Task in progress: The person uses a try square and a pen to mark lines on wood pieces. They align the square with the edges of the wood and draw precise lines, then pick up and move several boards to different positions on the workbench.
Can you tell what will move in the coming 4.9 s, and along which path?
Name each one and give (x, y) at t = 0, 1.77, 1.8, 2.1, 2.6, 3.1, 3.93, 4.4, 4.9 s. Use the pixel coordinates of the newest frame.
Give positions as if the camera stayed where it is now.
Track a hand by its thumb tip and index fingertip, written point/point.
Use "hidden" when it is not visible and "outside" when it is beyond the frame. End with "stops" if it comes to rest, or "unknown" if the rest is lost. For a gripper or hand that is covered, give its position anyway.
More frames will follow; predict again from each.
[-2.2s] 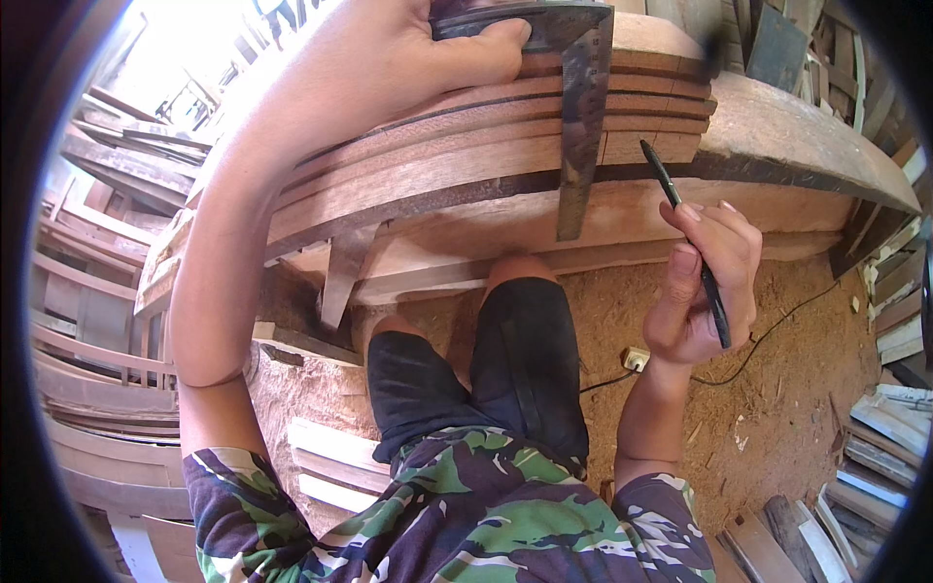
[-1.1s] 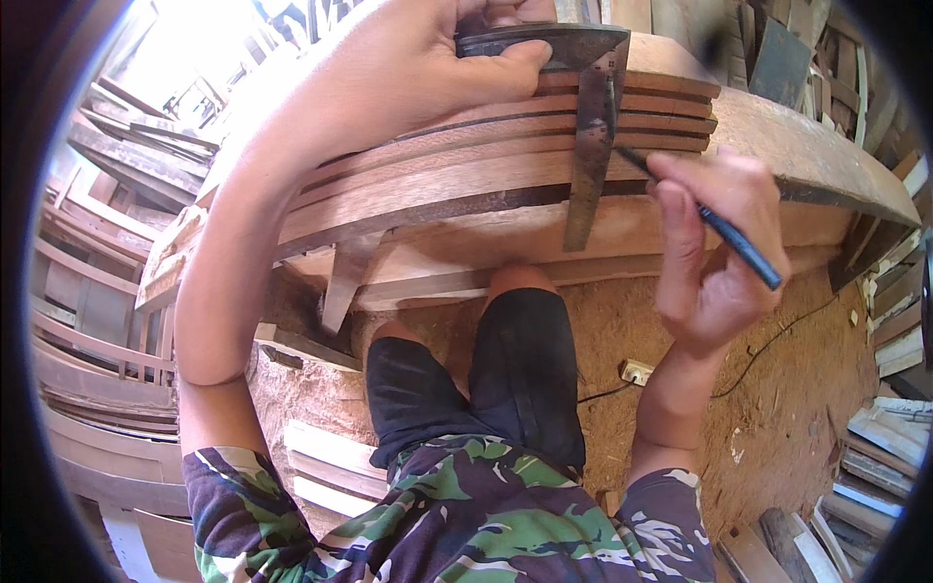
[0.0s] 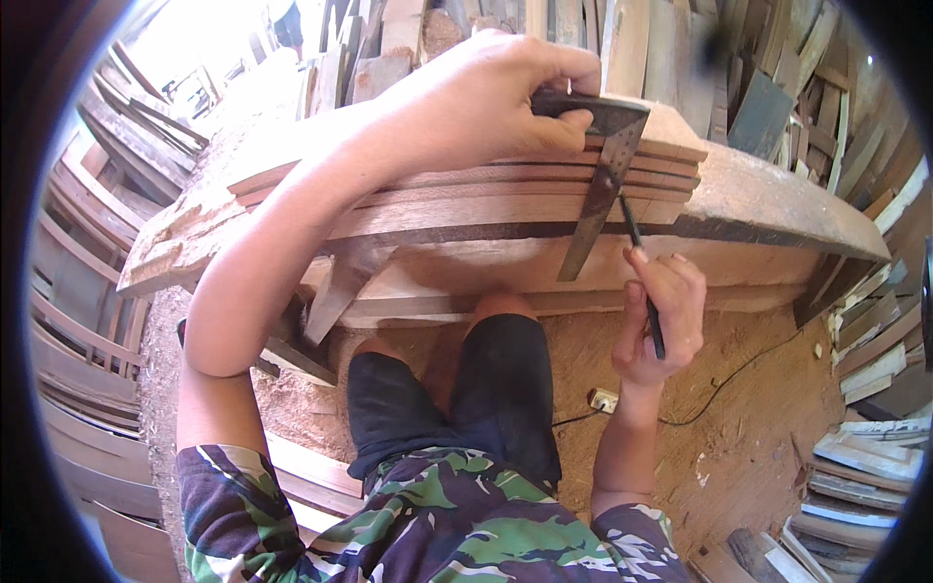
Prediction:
metal try square: (612, 163) (316, 181) (323, 178) (329, 178) (324, 184) (326, 186) (290, 207) (297, 189) (311, 190)
black pen: (643, 274) (419, 74) (425, 76) (432, 78) (431, 79) (430, 78) (387, 295) (318, 256) (313, 262)
left hand: (569, 121)/(561, 102) (306, 136)/(308, 121) (313, 134)/(316, 120) (322, 135)/(325, 126) (298, 140)/(326, 105) (291, 139)/(315, 101) (264, 155)/(304, 112) (276, 151)/(310, 106) (296, 141)/(329, 99)
right hand: (628, 275)/(635, 255) (396, 104)/(385, 82) (400, 106)/(389, 85) (407, 110)/(397, 90) (405, 108)/(398, 81) (406, 104)/(399, 75) (361, 234)/(331, 203) (314, 267)/(286, 247) (330, 274)/(279, 246)

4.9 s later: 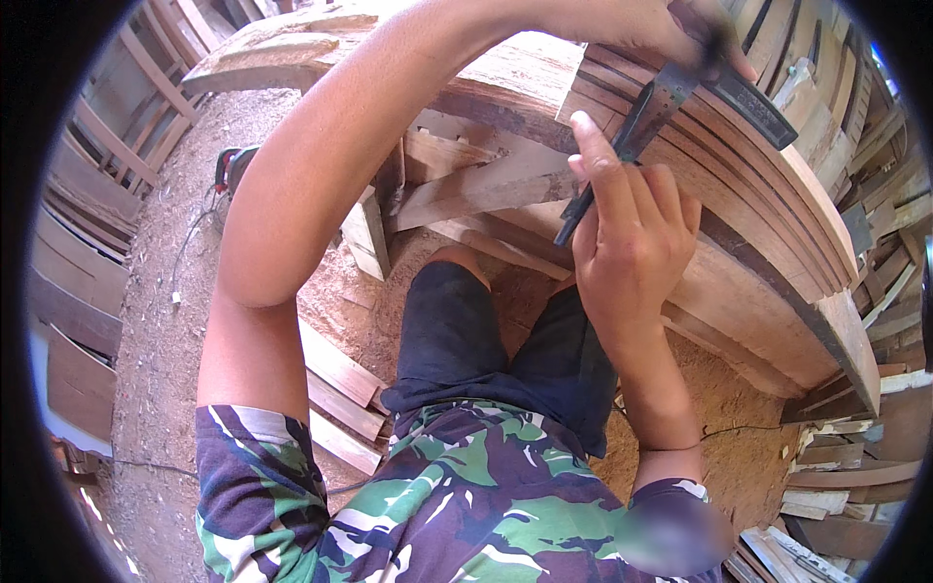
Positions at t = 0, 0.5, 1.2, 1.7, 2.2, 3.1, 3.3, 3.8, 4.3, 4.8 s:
metal try square: (659, 105) (659, 108) (665, 98) (661, 99) (660, 102) (660, 89) (666, 84) (650, 98) (666, 83) (655, 96)
black pen: (604, 163) (562, 206) (638, 200) (618, 175) (614, 230) (613, 167) (619, 146) (577, 189) (600, 139) (567, 192)
left hand: (706, 68)/(742, 69) (709, 68)/(741, 62) (716, 68)/(746, 65) (709, 62)/(744, 63) (712, 64)/(744, 62) (698, 61)/(728, 54) (700, 59)/(724, 58) (696, 57)/(718, 55) (698, 73)/(723, 72) (684, 80)/(704, 78)
right hand: (599, 184)/(581, 121) (557, 204)/(550, 164) (581, 182)/(597, 143) (586, 163)/(581, 133) (579, 208)/(579, 178) (575, 153)/(571, 122) (589, 130)/(585, 100) (544, 178)/(547, 183) (572, 128)/(573, 123) (527, 190)/(541, 188)

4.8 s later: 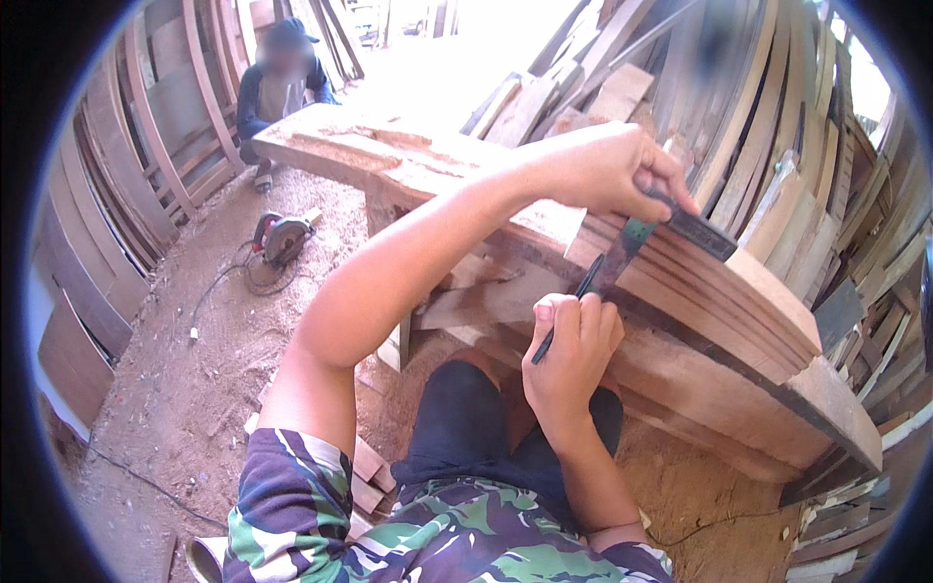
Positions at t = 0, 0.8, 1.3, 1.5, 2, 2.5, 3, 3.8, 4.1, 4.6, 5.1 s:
metal try square: (636, 233) (529, 391) (792, 371) (855, 367) (811, 237) (797, 233) (661, 206) (768, 177) (771, 205) (773, 252) (769, 265)
black pen: (567, 309) (566, 377) (805, 425) (813, 450) (833, 284) (801, 279) (750, 272) (823, 321) (842, 329) (809, 301) (804, 328)
curved wooden board: (726, 270) (726, 270) (726, 270) (724, 249) (706, 245) (710, 248) (717, 251) (718, 267) (700, 255) (675, 242) (657, 220)
left hand: (657, 219)/(674, 213) (519, 399)/(543, 378) (591, 228)/(600, 154) (618, 196)/(628, 145) (597, 211)/(604, 148) (542, 289)/(572, 247) (656, 248)/(675, 236) (720, 203)/(732, 166) (740, 227)/(741, 202) (743, 277)/(753, 246) (744, 323)/(752, 298)
right hand: (537, 307)/(548, 306) (538, 402)/(547, 381) (801, 427)/(798, 404) (829, 419)/(828, 403) (819, 287)/(815, 267) (798, 277)/(808, 255) (704, 280)/(708, 240) (795, 304)/(801, 293) (806, 334)/(820, 306) (767, 324)/(785, 290) (777, 326)/(791, 288)

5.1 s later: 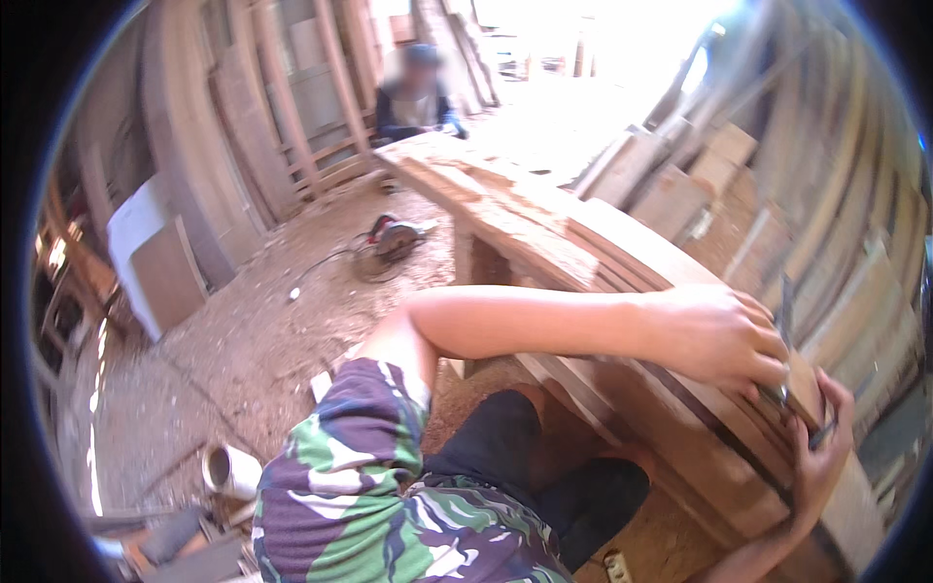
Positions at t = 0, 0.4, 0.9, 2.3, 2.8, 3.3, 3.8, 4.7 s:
metal try square: (786, 343) (779, 359) (780, 369) (782, 371) (784, 367) (785, 369) (788, 373) (792, 374)
black pen: (828, 426) (836, 398) (836, 412) (846, 389) (844, 376) (859, 398) (854, 398) (848, 388)
curved wooden board: (700, 284) (707, 302) (723, 320) (729, 313) stops
left hand: (743, 402)/(760, 376) (737, 383)/(774, 366) (735, 377)/(774, 370) (739, 384)/(777, 370) (743, 383)/(779, 367) (745, 383)/(782, 368) stops
right hand: (797, 418)/(824, 377) (780, 414)/(816, 371) (784, 418)/(825, 377) (837, 369)/(829, 383) (828, 356)/(823, 372) (854, 377)/(840, 392) (846, 377)/(837, 391) (835, 369)/(828, 379)

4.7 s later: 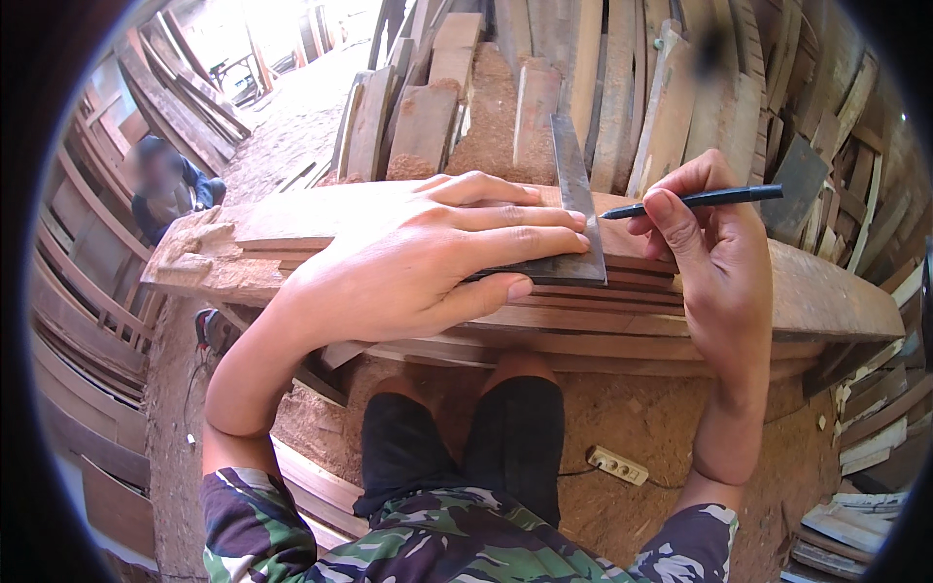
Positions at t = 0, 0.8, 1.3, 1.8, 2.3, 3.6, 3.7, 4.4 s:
metal try square: (585, 230) (614, 224) (620, 235) (621, 236) (623, 235) (434, 161) (446, 162) (450, 85)
black pen: (692, 200) (767, 227) (743, 216) (737, 218) (708, 188) (670, 256) (676, 264) (690, 219)
curved wooden board: (449, 216) (421, 198) (474, 218) (481, 222) (480, 221) (452, 217) (456, 219) (432, 192)
curved wooden board: (459, 274) (459, 274) (459, 274) (459, 274) (459, 274) (458, 244) (463, 246) (440, 236)
left hand: (522, 291)/(570, 230) (563, 286)/(606, 238) (557, 282)/(611, 240) (561, 288)/(614, 240) (567, 288)/(616, 241) (378, 197)/(391, 157) (373, 194)/(385, 158) (364, 113)/(363, 92)
right hand: (649, 187)/(651, 203) (762, 221)/(744, 223) (733, 198)/(710, 205) (724, 199)/(705, 207) (674, 175)/(676, 192) (629, 295)/(647, 239) (630, 293)/(648, 240) (635, 241)/(648, 200)

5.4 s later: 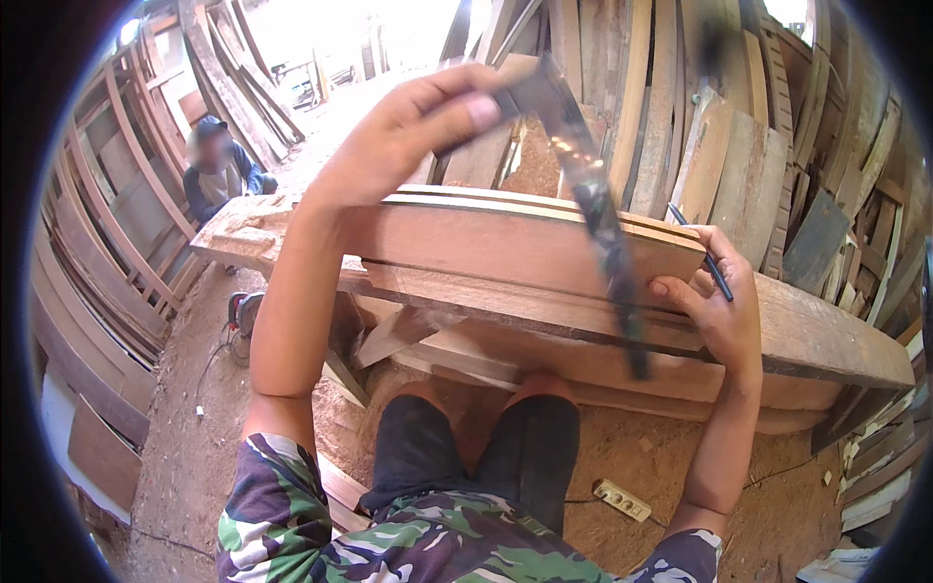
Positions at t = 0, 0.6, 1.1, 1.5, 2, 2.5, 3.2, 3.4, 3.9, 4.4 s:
metal try square: (574, 153) (597, 249) (602, 248) (599, 257) (598, 232) (619, 216) (555, 245) (547, 250) (557, 265) (579, 272)
black pen: (703, 254) (704, 256) (702, 255) (704, 259) (716, 255) (711, 242) (760, 322) (758, 318) (697, 268) (743, 183)
curved wooden board: (518, 198) (507, 207) (510, 203) (507, 205) (520, 226) (519, 212) (503, 238) (498, 249) (510, 248) (504, 270)
curved wooden board: (513, 245) (502, 254) (505, 255) (501, 260) (534, 324) stops
left hand: (491, 107)/(510, 104) (553, 213)/(549, 191) (557, 214)/(554, 188) (562, 213)/(569, 188) (557, 180)/(560, 156) (582, 178)/(571, 182) (505, 314)/(543, 251) (505, 322)/(547, 258) (504, 319)/(565, 281) (528, 313)/(582, 274)
right hand: (652, 281)/(667, 232) (651, 284)/(669, 236) (650, 281)/(669, 234) (650, 284)/(672, 233) (674, 239)/(675, 242) (697, 235)/(685, 234) (747, 313)/(738, 307) (741, 312)/(733, 305) (673, 278)/(670, 254) (772, 173)/(742, 181)

